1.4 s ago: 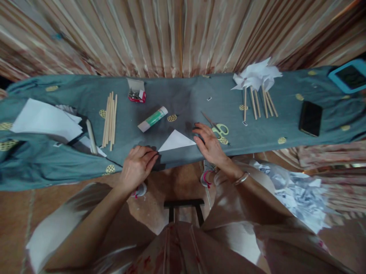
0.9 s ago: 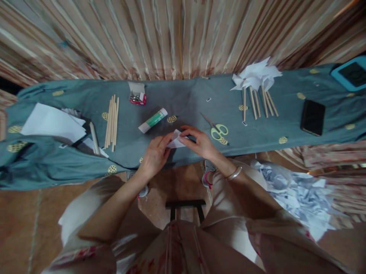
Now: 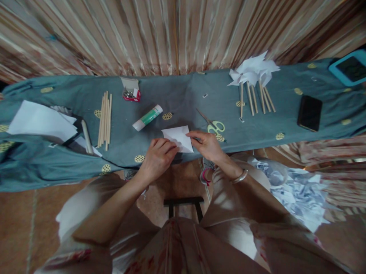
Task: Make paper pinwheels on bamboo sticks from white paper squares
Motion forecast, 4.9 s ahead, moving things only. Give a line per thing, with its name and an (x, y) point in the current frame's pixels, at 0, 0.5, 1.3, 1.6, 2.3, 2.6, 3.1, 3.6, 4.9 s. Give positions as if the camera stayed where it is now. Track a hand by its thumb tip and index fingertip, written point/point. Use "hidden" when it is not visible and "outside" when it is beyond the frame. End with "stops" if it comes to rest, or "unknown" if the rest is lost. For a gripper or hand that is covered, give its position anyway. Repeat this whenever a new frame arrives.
small creased white paper square: (179, 139) (177, 142) (172, 142) (172, 140) (172, 139) (173, 140) (174, 139) (174, 140) (173, 142)
left hand: (176, 152)/(179, 150) (170, 155)/(173, 152) (163, 154)/(166, 141) (167, 157)/(174, 144) (175, 163)/(177, 145) (175, 162)/(177, 144) (173, 162)/(175, 145) (170, 162)/(176, 147) (158, 175)/(162, 157)
right hand: (192, 139)/(184, 137) (189, 144)/(184, 147) (179, 138)/(178, 137) (177, 137)/(176, 134) (178, 137)/(175, 134) (177, 136)/(175, 134) (176, 143)/(175, 132) (177, 143)/(176, 133) (183, 142)/(180, 137)

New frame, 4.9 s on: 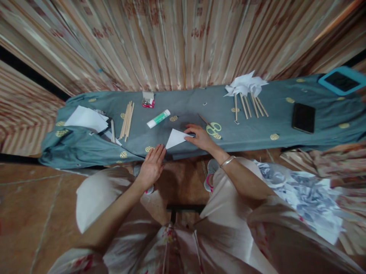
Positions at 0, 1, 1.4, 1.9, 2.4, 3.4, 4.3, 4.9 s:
small creased white paper square: (177, 138) (182, 131) (178, 123) (175, 118) (171, 115) (184, 127) (167, 108) (168, 107)
scissors with light green handles: (210, 127) (210, 127) (208, 124) (205, 125) (197, 122) (202, 118) (190, 131) (189, 132)
left hand: (163, 164)/(167, 149) (186, 136)/(181, 142) (178, 122)/(175, 124) (173, 117)/(173, 119) (171, 114)/(169, 116) (183, 125)/(182, 130) (165, 108)/(165, 111) (167, 108)/(166, 113)
right hand: (185, 138)/(183, 134) (194, 132)/(192, 131) (210, 122)/(209, 119) (209, 128)/(208, 123) (195, 121)/(196, 121) (193, 119)/(196, 117) (186, 130)/(182, 133) (185, 134)/(182, 135)

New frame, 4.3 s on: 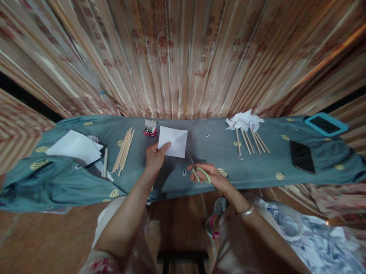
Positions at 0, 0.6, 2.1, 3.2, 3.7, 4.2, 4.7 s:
small creased white paper square: (173, 142) (174, 141) (176, 143) (181, 145) (183, 146) (183, 146) (171, 140)
left hand: (172, 143)/(170, 143) (173, 143)/(171, 146) (176, 145)/(173, 147) (179, 147)/(177, 150) (180, 149)/(179, 150) (181, 149)/(179, 150) (172, 141)/(169, 143)
right hand: (195, 171)/(188, 171) (194, 176)/(188, 173) (194, 179)/(189, 174) (193, 178)/(188, 173) (193, 177)/(190, 172) (193, 177)/(190, 173) (199, 176)/(197, 173)

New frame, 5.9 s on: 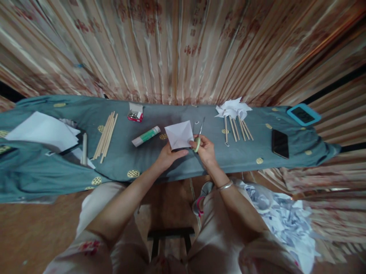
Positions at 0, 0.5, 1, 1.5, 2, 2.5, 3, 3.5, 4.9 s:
small creased white paper square: (180, 135) (174, 135) (161, 127) (164, 128) (166, 129) (166, 129) (167, 129) (170, 131) (172, 133)
scissors with light green handles: (198, 139) (188, 142) (184, 154) stops
left hand: (188, 151)/(184, 142) (178, 142)/(175, 141) (165, 133)/(163, 136) (168, 135)/(166, 137) (170, 136)/(167, 138) (170, 136)/(168, 138) (169, 136)/(167, 137) (172, 138)/(169, 139) (174, 140)/(172, 141)
right hand: (188, 142)/(193, 138) (179, 147)/(183, 142) (177, 161)/(179, 156) stops

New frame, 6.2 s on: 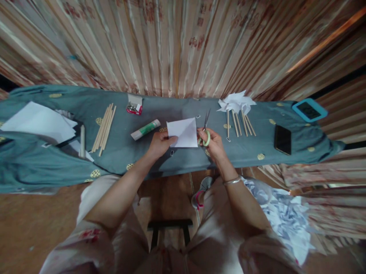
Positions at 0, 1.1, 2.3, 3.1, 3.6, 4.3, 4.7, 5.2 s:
small creased white paper square: (183, 133) (195, 135) (162, 117) (162, 118) (163, 119) (162, 118) (165, 120) (165, 121)
scissors with light green handles: (205, 132) (213, 130) (188, 138) (178, 148) stops
left hand: (178, 139)/(177, 138) (179, 140)/(178, 142) (156, 118)/(158, 119) (157, 119)/(162, 121) (158, 118)/(161, 122) (157, 120)/(161, 122) (160, 123)/(164, 124) (161, 123)/(164, 124)
right hand: (199, 132)/(198, 132) (202, 133)/(207, 129) (183, 137)/(181, 140) (173, 154)/(174, 154) stops

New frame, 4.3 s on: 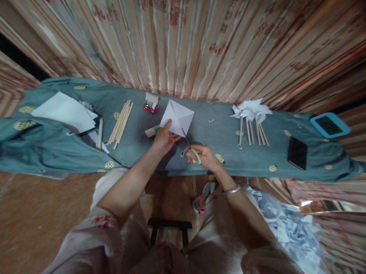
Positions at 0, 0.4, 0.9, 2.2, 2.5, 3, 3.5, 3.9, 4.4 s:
small creased white paper square: (177, 118) (180, 120) (180, 121) (182, 123) (182, 123) (173, 116) (187, 128) (194, 138) (194, 137)
scissors with light green handles: (191, 149) (191, 149) (191, 149) (192, 149) (192, 148) (194, 152) (214, 139) (216, 138) (217, 138)
left hand: (172, 119)/(175, 122) (175, 122)/(178, 124) (175, 122)/(178, 124) (176, 125)/(181, 125) (176, 125)/(180, 124) (168, 117)/(170, 117) (184, 126)/(182, 128) (194, 136)/(189, 135) (190, 134)/(187, 136)
right hand: (186, 155)/(186, 155) (186, 152)/(185, 153) (185, 154)/(186, 154) (185, 154)/(187, 153) (184, 155)/(186, 153) (189, 157)/(189, 157) (207, 139)/(206, 138) (205, 140)/(208, 139) (207, 141)/(210, 137)

